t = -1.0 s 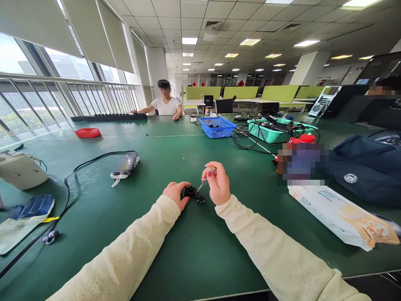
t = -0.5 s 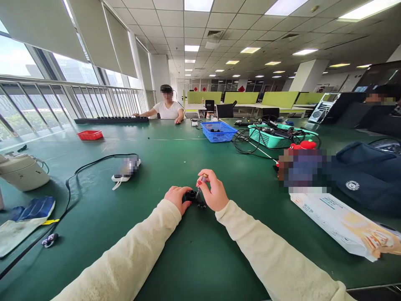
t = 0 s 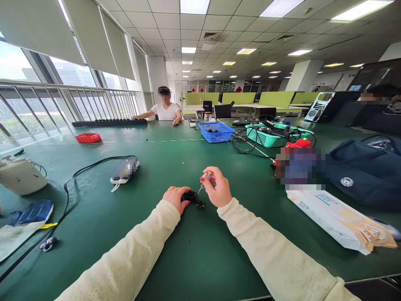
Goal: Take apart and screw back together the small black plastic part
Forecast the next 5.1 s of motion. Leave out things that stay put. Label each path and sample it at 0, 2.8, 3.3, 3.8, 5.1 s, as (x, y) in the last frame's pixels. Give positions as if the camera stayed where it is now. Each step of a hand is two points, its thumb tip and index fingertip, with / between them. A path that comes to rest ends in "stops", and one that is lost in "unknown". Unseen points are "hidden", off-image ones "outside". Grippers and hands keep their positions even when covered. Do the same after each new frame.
small silver and purple screwdriver: (205, 181) (215, 182) stops
small black plastic part: (190, 196) (181, 197) (122, 198) (112, 195) (111, 192)
left hand: (187, 201)/(190, 190) (180, 200)/(182, 195) (123, 198)/(126, 193) (114, 188)/(112, 189) (119, 192)/(113, 189)
right hand: (202, 176)/(205, 172) (219, 170)/(220, 166) (217, 170)/(219, 167) (216, 171)/(218, 167) (215, 172)/(217, 168)

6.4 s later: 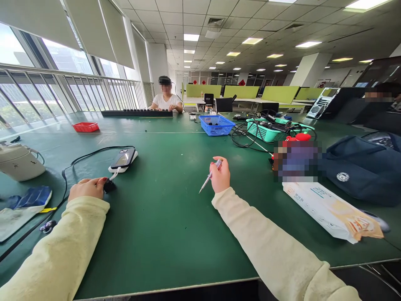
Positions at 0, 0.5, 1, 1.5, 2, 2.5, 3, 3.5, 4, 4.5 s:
small black plastic part: (109, 186) (109, 186) (110, 186) (110, 186) (114, 182) (114, 184) (111, 185) (109, 188) (109, 188) (191, 207)
left hand: (103, 178)/(103, 182) (106, 177)/(104, 181) (104, 181)/(95, 181) (101, 180)/(102, 169) (112, 182)/(118, 172) (113, 183)/(119, 172) (112, 184)/(114, 175) (112, 186)/(113, 177) (113, 186)/(110, 180) (197, 213)/(196, 203)

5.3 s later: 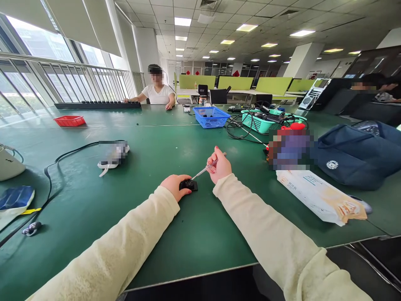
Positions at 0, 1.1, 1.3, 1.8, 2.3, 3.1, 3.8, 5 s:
right hand: (214, 145)/(216, 160) (211, 146)/(215, 162) (209, 146)/(213, 164) (209, 144)/(212, 162) (209, 144)/(211, 163) (204, 154)/(206, 159) (207, 154)/(208, 151) (207, 152)/(209, 152)

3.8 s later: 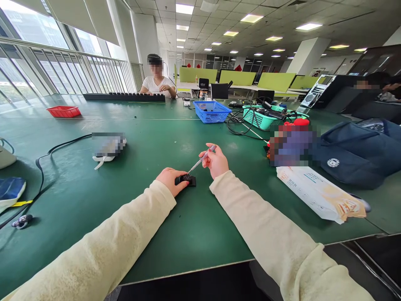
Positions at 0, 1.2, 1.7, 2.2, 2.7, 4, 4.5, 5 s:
small silver and purple screwdriver: (202, 159) (204, 159) (204, 158) (199, 158) (201, 165) (193, 162) (189, 162) (198, 159)
left hand: (187, 181)/(187, 174) (187, 181)/(188, 173) (187, 181)/(187, 174) (186, 181)/(187, 172) (184, 180)/(186, 171) (182, 182)/(184, 171) (182, 176)/(186, 166) (167, 174)/(169, 169)
right hand: (206, 148)/(207, 145) (206, 146)/(208, 146) (207, 147)/(208, 144) (199, 150)/(201, 146) (202, 149)/(204, 149) (186, 162)/(187, 155) (187, 164)/(182, 151) (198, 155)/(200, 143)

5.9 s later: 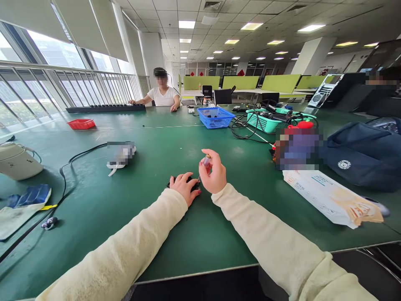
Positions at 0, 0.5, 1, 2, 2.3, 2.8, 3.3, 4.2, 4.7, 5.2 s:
small silver and purple screwdriver: (204, 166) (203, 167) (201, 169) stops
small black plastic part: (193, 184) (159, 185) (97, 188) (86, 184) (90, 184) (91, 186) stops
left hand: (198, 190)/(198, 183) (163, 186)/(164, 181) (102, 182)/(100, 180) (95, 179)/(86, 178) (92, 179)/(91, 174) unknown
right hand: (201, 164)/(202, 152) (199, 166)/(197, 155) (196, 169)/(192, 157) stops

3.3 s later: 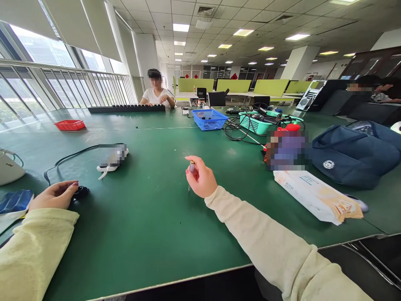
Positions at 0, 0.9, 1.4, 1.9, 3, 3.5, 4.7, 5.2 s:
left hand: (77, 183)/(74, 185) (82, 183)/(76, 184) (85, 184)/(76, 182) (77, 185)/(76, 182) (71, 180)/(67, 182) (80, 182)/(70, 188) (87, 187)/(76, 190) unknown

